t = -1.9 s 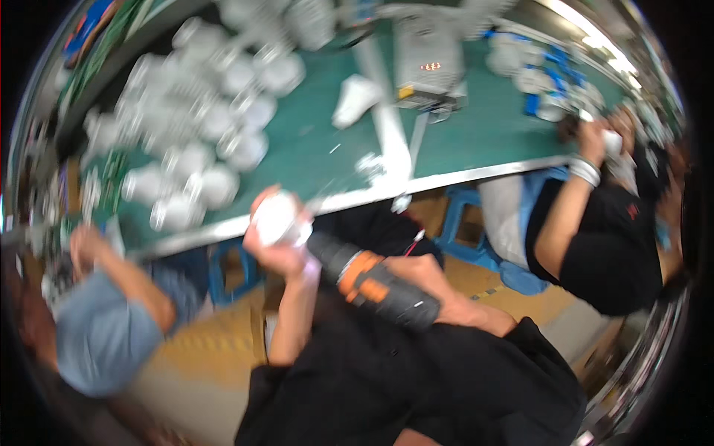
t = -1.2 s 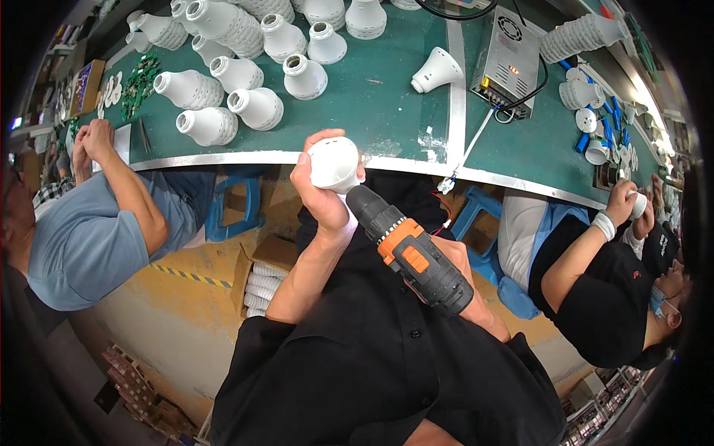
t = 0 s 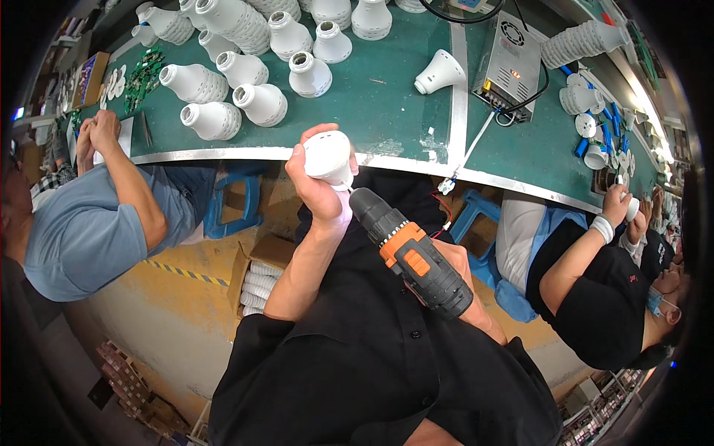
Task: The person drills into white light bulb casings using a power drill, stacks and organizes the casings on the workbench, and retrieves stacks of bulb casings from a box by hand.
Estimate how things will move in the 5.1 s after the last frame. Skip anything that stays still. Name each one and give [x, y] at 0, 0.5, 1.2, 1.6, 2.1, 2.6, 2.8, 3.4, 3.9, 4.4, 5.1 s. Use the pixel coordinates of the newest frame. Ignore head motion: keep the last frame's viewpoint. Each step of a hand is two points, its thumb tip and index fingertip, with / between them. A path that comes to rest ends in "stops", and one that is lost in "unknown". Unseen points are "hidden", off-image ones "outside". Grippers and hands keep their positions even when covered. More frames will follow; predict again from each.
grey and orange cordless drill: [412, 253] [412, 252] [426, 252] [409, 253] [413, 246] [407, 241] [408, 234] [420, 249] [413, 256] stops
white bulb casing: [328, 157] [328, 155] [252, 122] [252, 66] hidden hidden hidden hidden hidden hidden hidden
white bulb casing: [441, 72] [441, 72] [441, 72] [441, 72] [441, 72] [396, 57] [347, 73] [345, 146] [336, 154] stops
left hand: [295, 146]/[335, 126] [294, 142]/[336, 124] [209, 115]/[251, 91] [275, 77]/[247, 90] [347, 83]/[344, 54] [407, 79]/[395, 42] [364, 93]/[352, 55] [306, 124]/[345, 113] [295, 137]/[342, 123] [304, 151]/[338, 126] [308, 155]/[339, 127]

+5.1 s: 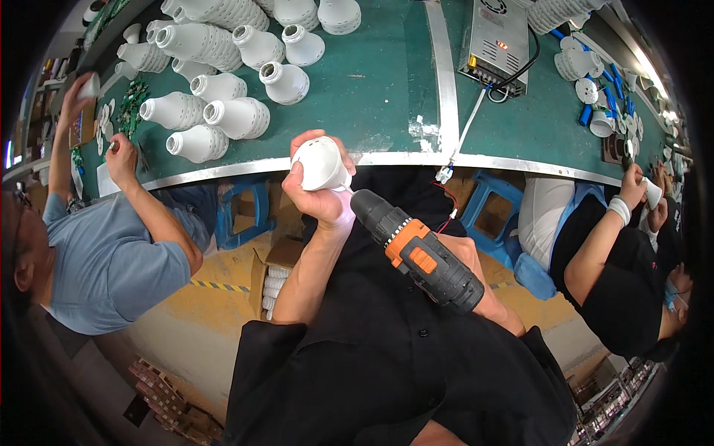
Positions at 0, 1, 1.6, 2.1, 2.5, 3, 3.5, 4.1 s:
grey and orange cordless drill: [417, 251] [415, 248] [414, 248] [413, 248] [415, 250] [415, 250] [423, 258] [431, 243]
white bulb casing: [321, 164] [325, 167] [326, 171] [326, 171] [323, 169] [320, 166] [315, 165] [284, 150]
left hand: [294, 165]/[322, 131] [295, 169]/[321, 135] [294, 171]/[325, 137] [293, 170]/[326, 138] [291, 167]/[323, 136] [286, 165]/[318, 132] [282, 160]/[314, 132] [234, 139]/[286, 113]

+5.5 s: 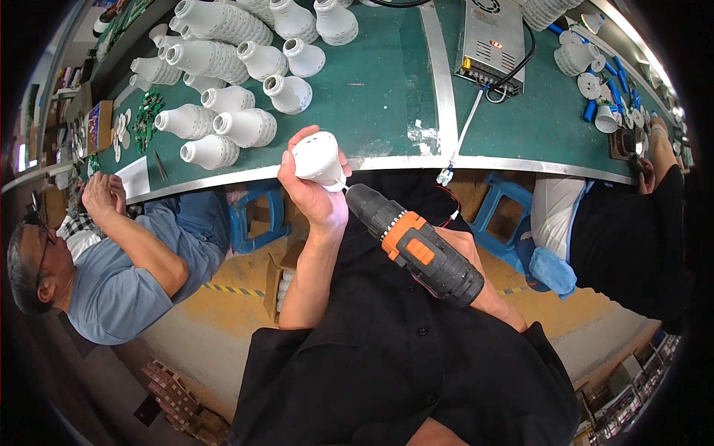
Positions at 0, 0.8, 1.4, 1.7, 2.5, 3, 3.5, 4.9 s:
grey and orange cordless drill: [414, 244] [411, 242] [409, 242] [412, 245] [424, 245] [400, 238] [396, 203] [438, 137]
white bulb casing: [319, 159] [317, 163] [322, 164] [322, 163] [269, 136] [246, 57] [247, 57] hidden
left hand: [282, 152]/[314, 127] [280, 158]/[312, 132] [286, 160]/[321, 133] [287, 158]/[324, 132] [218, 140]/[257, 105] [289, 68]/[265, 77] [282, 82]/[269, 91] [251, 198]/[229, 186]
right hand: [416, 267]/[418, 249] [412, 265]/[416, 248] [412, 264]/[414, 249] [414, 266]/[416, 250] [421, 266]/[422, 249] [412, 261]/[421, 247] [422, 220]/[421, 184] [473, 160]/[459, 111]

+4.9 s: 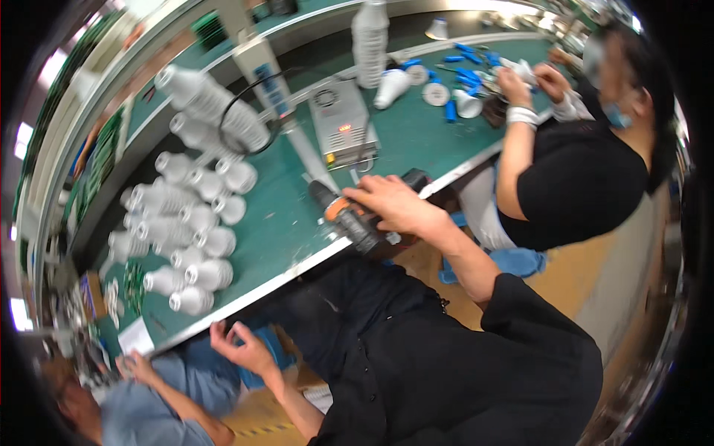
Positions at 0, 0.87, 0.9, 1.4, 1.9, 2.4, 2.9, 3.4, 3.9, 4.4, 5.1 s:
grey and orange cordless drill: [350, 220] [316, 229] stops
stack of white bulb casings: [192, 300] [195, 298] [194, 298] [173, 282] [195, 269] [204, 270] [211, 272] [205, 286] [216, 265] [234, 244] [220, 242]
short stack of white bulb casings: [230, 209] [230, 209] [230, 209] [230, 206] [217, 163] [243, 171] [224, 182] [207, 233] [240, 216] [187, 176] [185, 237]
stack of white bulb casings: [236, 175] [236, 175] [236, 175] [236, 175] [236, 175] [234, 188] [232, 201] hidden hidden hidden hidden
stack of white bulb casings: [215, 241] [215, 241] [215, 241] [215, 241] [215, 241] [215, 241] [215, 241] [212, 237] [206, 231] [200, 223] hidden
left hand: [237, 322]/[217, 318] [218, 287]/[196, 293] [218, 288]/[196, 294] [208, 275]/[182, 275] [227, 268]/[197, 267] [242, 268]/[212, 267] [248, 271]/[219, 271] [244, 282]/[213, 283] [255, 269]/[228, 262] [271, 248]/[237, 237] [215, 262]/[181, 267]
right hand: [386, 221]/[352, 192] [236, 218]/[241, 181] [235, 217]/[240, 182] [236, 217]/[233, 194] [223, 172]/[227, 146] [249, 186]/[244, 155] [227, 207]/[225, 171] [221, 252]/[204, 220] [251, 238]/[242, 202] [201, 229]/[188, 172] [220, 190]/[227, 144]

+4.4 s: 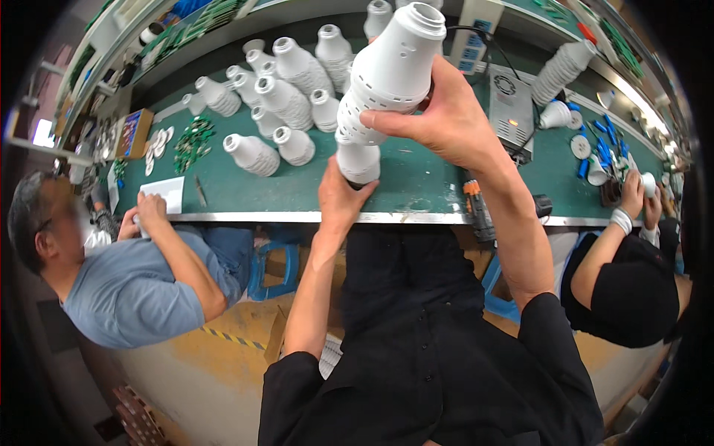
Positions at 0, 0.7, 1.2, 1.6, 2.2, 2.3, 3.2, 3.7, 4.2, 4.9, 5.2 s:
stack of white bulb casings: [358, 159] [351, 149] [351, 149] [351, 149] [351, 149] [351, 149] [358, 145] [340, 154] [318, 127] [504, 98] [572, 126]
short stack of white bulb casings: [398, 61] [332, 121] [332, 121] [332, 121] [332, 121] [332, 121] hidden hidden hidden hidden hidden
stack of white bulb casings: [295, 145] [295, 145] [299, 151] [326, 84] [335, 107] [339, 106] hidden hidden hidden hidden hidden
stack of white bulb casings: [357, 85] [357, 85] [357, 92] [365, 92] [370, 80] [365, 67] [345, 84] [341, 93] [363, 91] [568, 116] [610, 152]
stack of white bulb casings: [326, 110] [326, 110] [326, 110] [333, 117] [343, 128] [347, 126] hidden hidden hidden hidden hidden
left hand: [375, 183]/[347, 153] [309, 165]/[266, 151] [321, 158]/[284, 140] [344, 101]/[312, 77] [356, 131]/[321, 105] [356, 135]/[324, 108] [385, 181]/[359, 154] [378, 185]/[353, 160] [361, 167]/[335, 148] [492, 163]/[486, 124] [546, 176]/[547, 138]
right hand: [369, 124]/[378, 58] [363, 99]/[385, 61] [350, 109]/[364, 86] [359, 109]/[373, 87] [367, 100]/[376, 78] [361, 91]/[370, 68] [338, 124]/[342, 87] [346, 137]/[356, 104] [364, 145]/[374, 107] [522, 160]/[539, 123] [564, 174]/[583, 156]

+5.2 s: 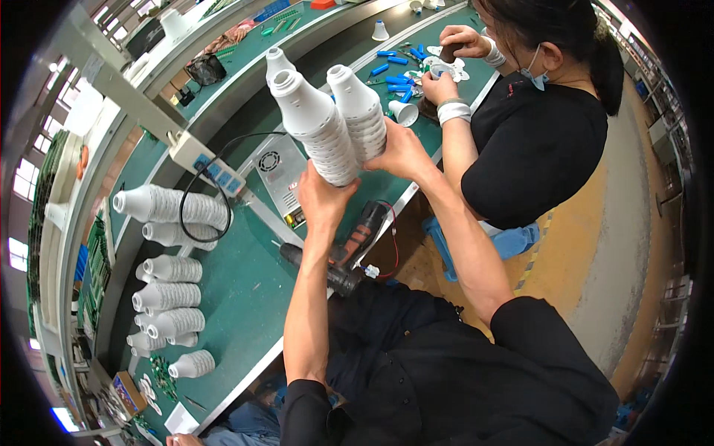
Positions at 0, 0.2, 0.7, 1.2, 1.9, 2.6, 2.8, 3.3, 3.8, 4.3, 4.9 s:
stack of white bulb casings: [320, 134] [345, 121] [331, 120] [326, 116] [335, 112] [335, 112] [335, 112] [335, 112] [335, 112] [335, 112] hidden
stack of white bulb casings: [359, 111] [378, 104] [357, 94] [344, 97] [349, 97] [349, 97] [349, 97] hidden hidden hidden hidden
left hand: [355, 183]/[326, 158] [370, 170]/[341, 149] [358, 157]/[330, 144] [354, 154]/[322, 140] [356, 145]/[316, 145] [309, 412]/[302, 405] [313, 395]/[309, 395] [305, 390]/[288, 388] [376, 367]/[359, 364] [380, 416]/[380, 413] [451, 378]/[452, 382]
right hand: [364, 166]/[367, 127] [375, 154]/[386, 122] [357, 143]/[367, 112] [344, 137]/[350, 105] [359, 143]/[368, 111] [354, 417]/[317, 412] [356, 379]/[333, 373] [353, 347]/[339, 341] [364, 361]/[347, 359] [352, 339]/[336, 341] [358, 432]/[356, 437]

